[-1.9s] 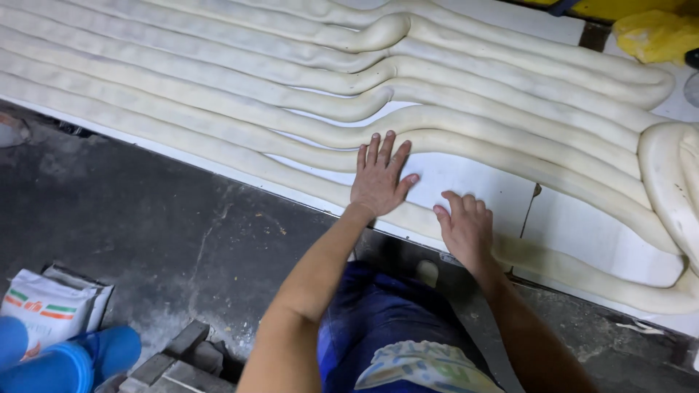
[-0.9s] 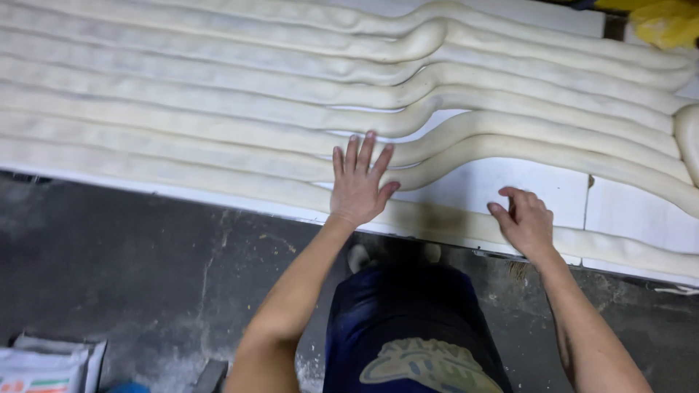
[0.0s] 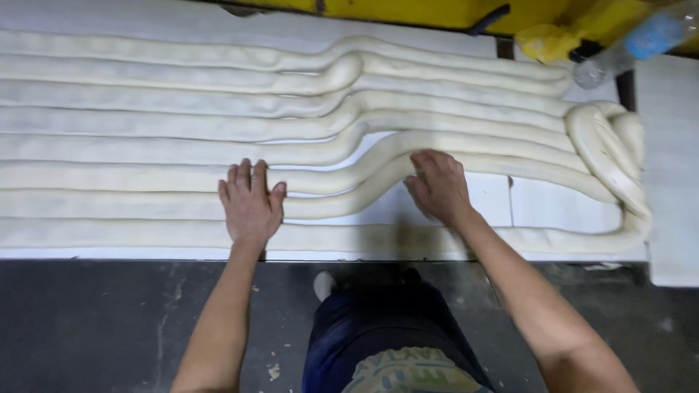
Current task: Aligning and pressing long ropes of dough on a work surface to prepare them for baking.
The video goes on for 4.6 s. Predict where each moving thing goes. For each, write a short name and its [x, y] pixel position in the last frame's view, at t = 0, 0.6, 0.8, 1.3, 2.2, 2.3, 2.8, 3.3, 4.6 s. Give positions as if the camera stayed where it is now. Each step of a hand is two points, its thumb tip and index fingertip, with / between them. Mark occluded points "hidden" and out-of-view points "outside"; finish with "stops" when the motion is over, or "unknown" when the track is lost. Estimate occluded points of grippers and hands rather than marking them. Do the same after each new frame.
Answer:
long dough rope: [322, 207] [354, 201] [356, 202] [354, 207] [368, 207] [368, 204] [356, 206] stops
left hand: [284, 185]/[261, 162] [335, 211]/[331, 204] [273, 210]/[252, 191] [276, 205]/[269, 183] [353, 212]/[349, 190] [375, 209]/[372, 191] [376, 211]/[372, 198] [384, 210]/[381, 191] [442, 210]/[438, 201]
right hand: [409, 177]/[415, 156] [407, 206]/[414, 189] [415, 214]/[419, 195] [293, 222]/[288, 196] [420, 221]/[419, 192] [439, 210]/[453, 194] [464, 214]/[465, 190] [427, 221]/[417, 197] [465, 219]/[454, 200]

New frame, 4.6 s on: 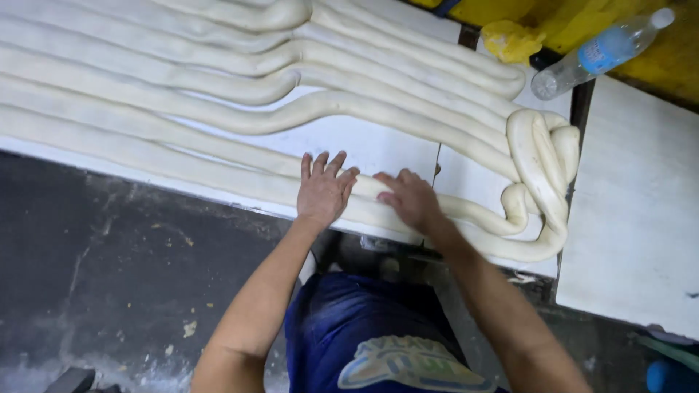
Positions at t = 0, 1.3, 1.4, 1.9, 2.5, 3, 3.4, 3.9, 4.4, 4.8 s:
left hand: [355, 180]/[357, 173] [468, 208]/[465, 196] [466, 206]/[463, 194] [457, 206]/[459, 197] [439, 200]/[435, 184] [417, 198]/[415, 178] [406, 193]/[401, 180] [356, 179]/[357, 160] [347, 173]/[340, 156] [336, 176]/[332, 166]
right hand: [380, 197]/[376, 177] [507, 227]/[511, 213] [492, 224]/[500, 202] [497, 229]/[491, 203] [502, 214]/[498, 199] [470, 177]/[468, 173] [449, 168]/[446, 164] [410, 157]/[405, 150] [433, 176]/[429, 163] [362, 145]/[359, 140]

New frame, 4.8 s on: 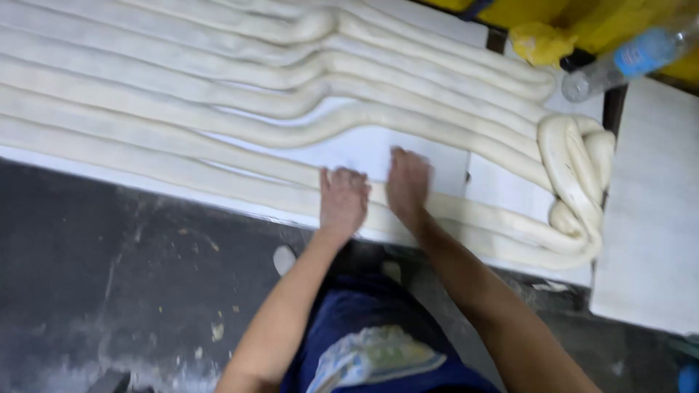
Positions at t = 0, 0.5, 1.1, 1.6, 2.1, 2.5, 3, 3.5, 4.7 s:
long dough rope: [300, 175] [291, 172] [282, 172] stops
long dough rope: [304, 135] [304, 135] [304, 135] [305, 137] [292, 133] [279, 132] [276, 135] [276, 135] [267, 140]
left hand: [369, 188]/[365, 178] [314, 179]/[314, 166] [273, 144]/[276, 127] [344, 143]/[332, 110] [326, 134]/[310, 101] [310, 141]/[301, 100] [223, 78]/[215, 50] [228, 98]/[212, 65] [225, 132]/[234, 109]
right hand: [395, 159]/[392, 154] [374, 154]/[373, 146] [318, 154]/[314, 150] [402, 173]/[408, 173] [398, 176]/[401, 177] [396, 174]/[403, 175] [400, 174]/[406, 179] [346, 144]/[350, 132] [267, 151]/[268, 127]

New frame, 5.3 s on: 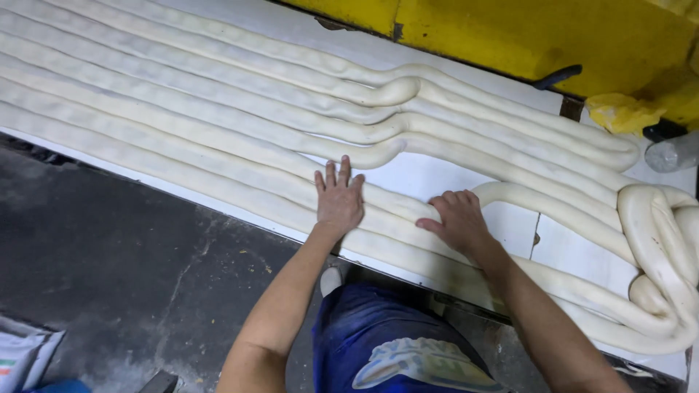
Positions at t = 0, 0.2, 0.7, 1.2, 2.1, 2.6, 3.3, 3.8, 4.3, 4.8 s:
long dough rope: [369, 194] [375, 198] [367, 193] [364, 194] [377, 199] [359, 193] [407, 203] [367, 192] [376, 196] [372, 199]
left hand: [360, 192]/[362, 178] [381, 199]/[383, 187] [397, 206]/[405, 190] [417, 217]/[426, 204] [458, 223]/[457, 211] [485, 235]/[492, 221] [536, 247]/[532, 235] [530, 249]/[534, 235] [569, 261]/[572, 246] [577, 267]/[577, 255]
right hand: [419, 222]/[430, 205] [425, 226]/[440, 216] [412, 213]/[411, 195] [437, 224]/[437, 208] [484, 242]/[481, 218] [504, 240]/[502, 229] [573, 285]/[565, 256] [544, 262]/[544, 241] [587, 274]/[587, 261] [595, 277]/[592, 268]

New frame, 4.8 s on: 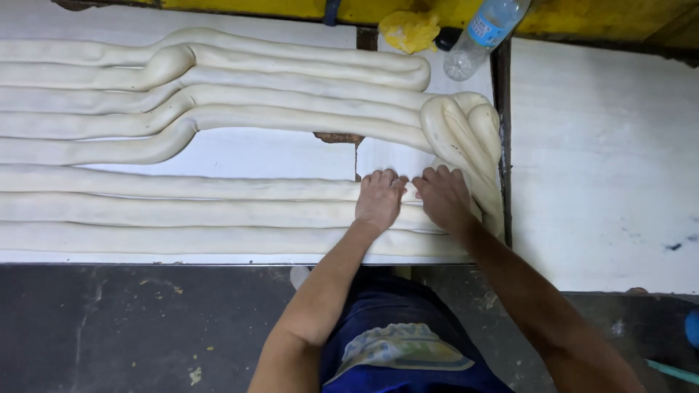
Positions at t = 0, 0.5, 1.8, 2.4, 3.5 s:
long dough rope: [169, 188] [169, 183] [158, 186] [154, 185] [147, 185]
left hand: [406, 191]/[406, 179] [371, 191]/[369, 182] [258, 190]/[254, 172] [221, 188]/[217, 171] [148, 175]/[150, 171]
right hand: [419, 195]/[418, 187] [396, 158]/[392, 157] [306, 151]/[300, 140] [278, 149]/[267, 144] [184, 154]/[175, 142]

